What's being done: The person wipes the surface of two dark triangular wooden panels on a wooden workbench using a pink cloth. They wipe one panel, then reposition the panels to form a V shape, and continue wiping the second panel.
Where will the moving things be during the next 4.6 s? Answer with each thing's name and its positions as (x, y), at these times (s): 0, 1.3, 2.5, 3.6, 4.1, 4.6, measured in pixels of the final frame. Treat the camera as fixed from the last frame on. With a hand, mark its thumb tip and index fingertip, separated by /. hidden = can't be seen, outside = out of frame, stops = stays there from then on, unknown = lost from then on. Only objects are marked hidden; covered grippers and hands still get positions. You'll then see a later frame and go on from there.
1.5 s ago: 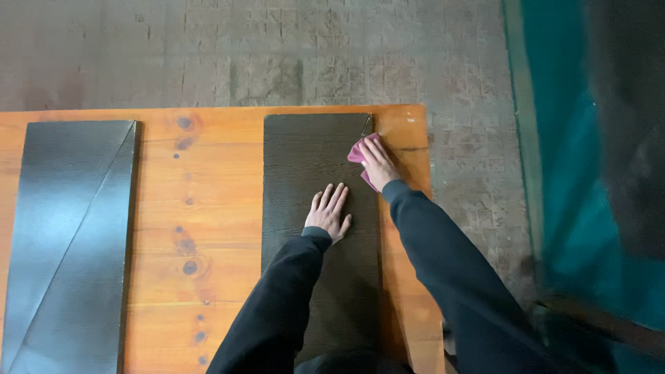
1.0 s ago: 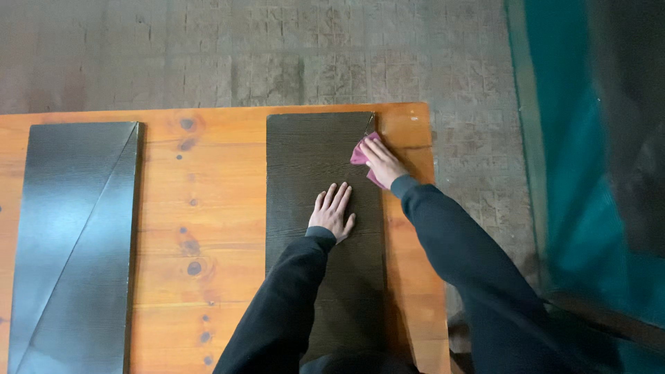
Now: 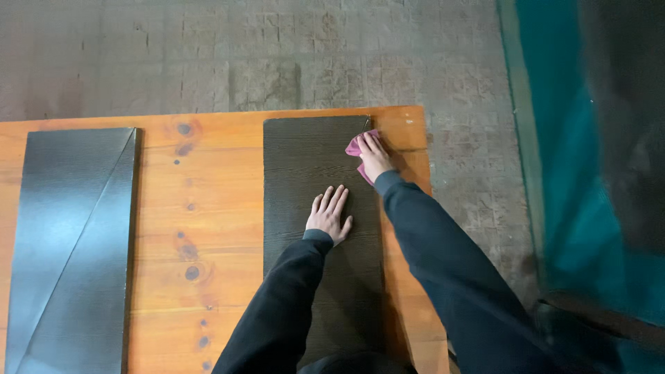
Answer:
pink cloth: (361, 151) (353, 166) (333, 281) (335, 341) (363, 338) (245, 321)
left hand: (351, 219)/(347, 188) (351, 220)/(347, 190) (313, 335)/(308, 308) outside/(289, 367) outside/(289, 372) (228, 369)/(228, 345)
right hand: (361, 154)/(358, 135) (353, 170)/(351, 150) (332, 292)/(333, 269) (339, 358)/(330, 333) (365, 342)/(355, 326) (244, 326)/(238, 308)

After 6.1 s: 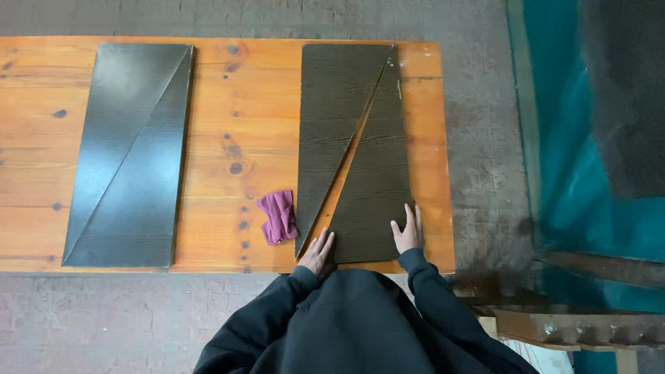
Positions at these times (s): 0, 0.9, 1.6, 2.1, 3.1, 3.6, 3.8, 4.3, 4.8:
dark triangular wooden panel: (376, 189) (379, 194) (349, 195) (281, 192) (216, 177) (223, 200) (222, 205) (223, 210) (220, 196)
left hand: (332, 266)/(335, 230) (340, 274)/(344, 238) (314, 256)/(310, 238) (235, 245)/(239, 227) (213, 179)/(221, 168) (195, 194)/(203, 187) (202, 196)/(207, 191) (205, 234)/(187, 211) (222, 280)/(211, 235)
right hand: (392, 222)/(406, 202) (417, 196)/(418, 206) (388, 199)/(393, 210) (310, 236)/(326, 221) (176, 246)/(201, 205) (273, 230)/(292, 239) (267, 230)/(281, 239) (262, 233)/(283, 243) (260, 221)/(283, 222)

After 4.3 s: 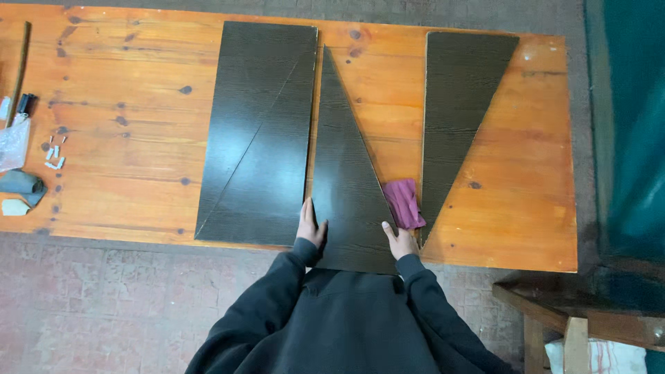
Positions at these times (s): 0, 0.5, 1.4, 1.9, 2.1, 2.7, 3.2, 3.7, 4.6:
pink cloth: (404, 204) (404, 204) (404, 204) (410, 189) (409, 184) (411, 209) (397, 233) (378, 233) (378, 247)
dark triangular wooden panel: (349, 195) (343, 182) stops
left hand: (325, 218)/(310, 194) (340, 264)/(330, 220) (338, 251)/(318, 215) (359, 237)/(348, 217) (377, 230)/(369, 212) (399, 247)/(388, 217) (382, 259)/(388, 220) (374, 258)/(375, 219) (366, 258)/(369, 221)
right hand: (383, 221)/(393, 232) (378, 209)/(392, 212) (372, 223)/(382, 203) (405, 209)/(418, 188) (394, 205)/(401, 177) (419, 221)/(404, 211) (406, 252)/(386, 238) (371, 256)/(367, 242) (385, 262)/(368, 248)

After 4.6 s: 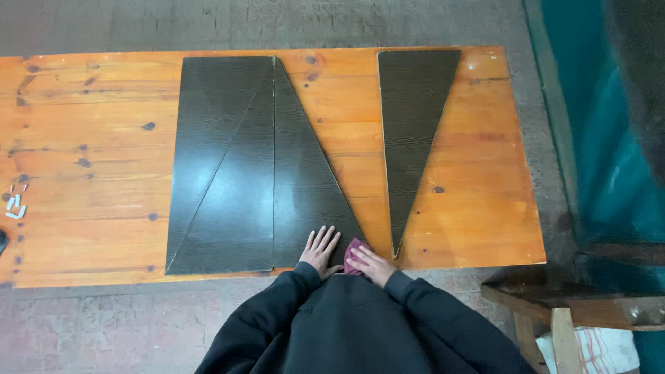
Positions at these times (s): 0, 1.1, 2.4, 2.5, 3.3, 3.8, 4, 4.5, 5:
pink cloth: (354, 257) (351, 251) (354, 243) (346, 235) (341, 238) (328, 246) (332, 237) (308, 238) (299, 249)
left hand: (343, 270)/(342, 231) (338, 269)/(340, 234) (327, 268)/(328, 233) (329, 268)/(327, 233) (338, 265)/(331, 229) (320, 270)/(317, 229) (309, 270)/(306, 230) (298, 270)/(292, 229) (289, 272)/(286, 230)
right hand: (364, 272)/(346, 259) (364, 264)/(341, 253) (367, 260)/(343, 247) (360, 253)/(336, 238) (358, 252)/(334, 243) (341, 262)/(318, 251) (344, 254)/(322, 241) (320, 254)/(297, 244) (313, 261)/(285, 254)

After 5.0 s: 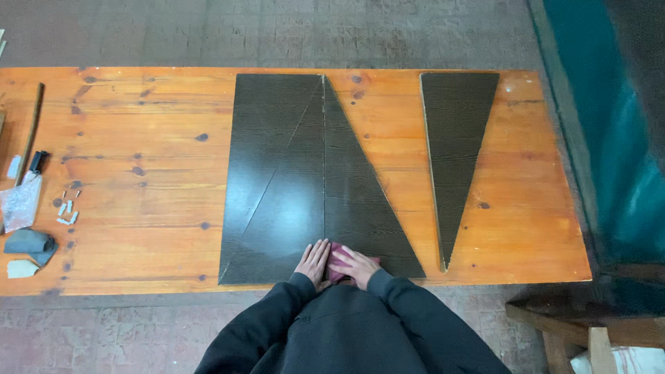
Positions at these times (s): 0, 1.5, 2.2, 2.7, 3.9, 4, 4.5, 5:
pink cloth: (339, 262) (339, 240) (343, 241) (336, 237) (360, 231) (362, 239) (374, 226) (369, 217)
left hand: (334, 285)/(332, 243) (333, 279)/(324, 239) (334, 273)/(324, 235) (334, 271)/(323, 232) (341, 264)/(330, 230) (343, 265)/(332, 231) (345, 260)/(335, 227) (346, 260)/(336, 226)
right hand: (355, 274)/(328, 267) (350, 257)/(328, 244) (354, 258)/(333, 244) (348, 254)/(327, 241) (364, 246)/(352, 229) (365, 257)/(353, 239) (377, 239)/(366, 222) (372, 232)/(364, 213)

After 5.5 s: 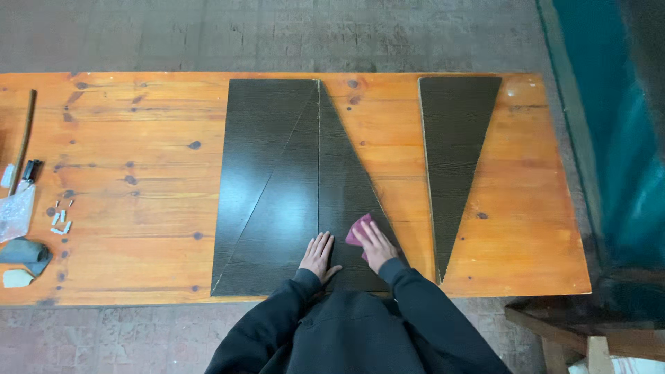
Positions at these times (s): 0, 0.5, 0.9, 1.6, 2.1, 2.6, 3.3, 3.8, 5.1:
pink cloth: (359, 231) (372, 229) (370, 224) (335, 237) (340, 236) (365, 228) (370, 218) (363, 210) (339, 213)
left hand: (344, 268)/(335, 233) (341, 268)/(334, 233) (336, 265)/(328, 232) (328, 266)/(320, 233) (329, 264)/(318, 231) (353, 267)/(334, 235) (351, 251)/(338, 219) (339, 245)/(328, 212) (331, 248)/(322, 209)
right hand: (363, 246)/(351, 228) (377, 245)/(364, 227) (375, 242)/(362, 221) (335, 251)/(324, 238) (342, 249)/(331, 237) (366, 239)/(356, 226) (372, 229)/(361, 217) (363, 222)/(353, 208) (342, 225)/(330, 214)

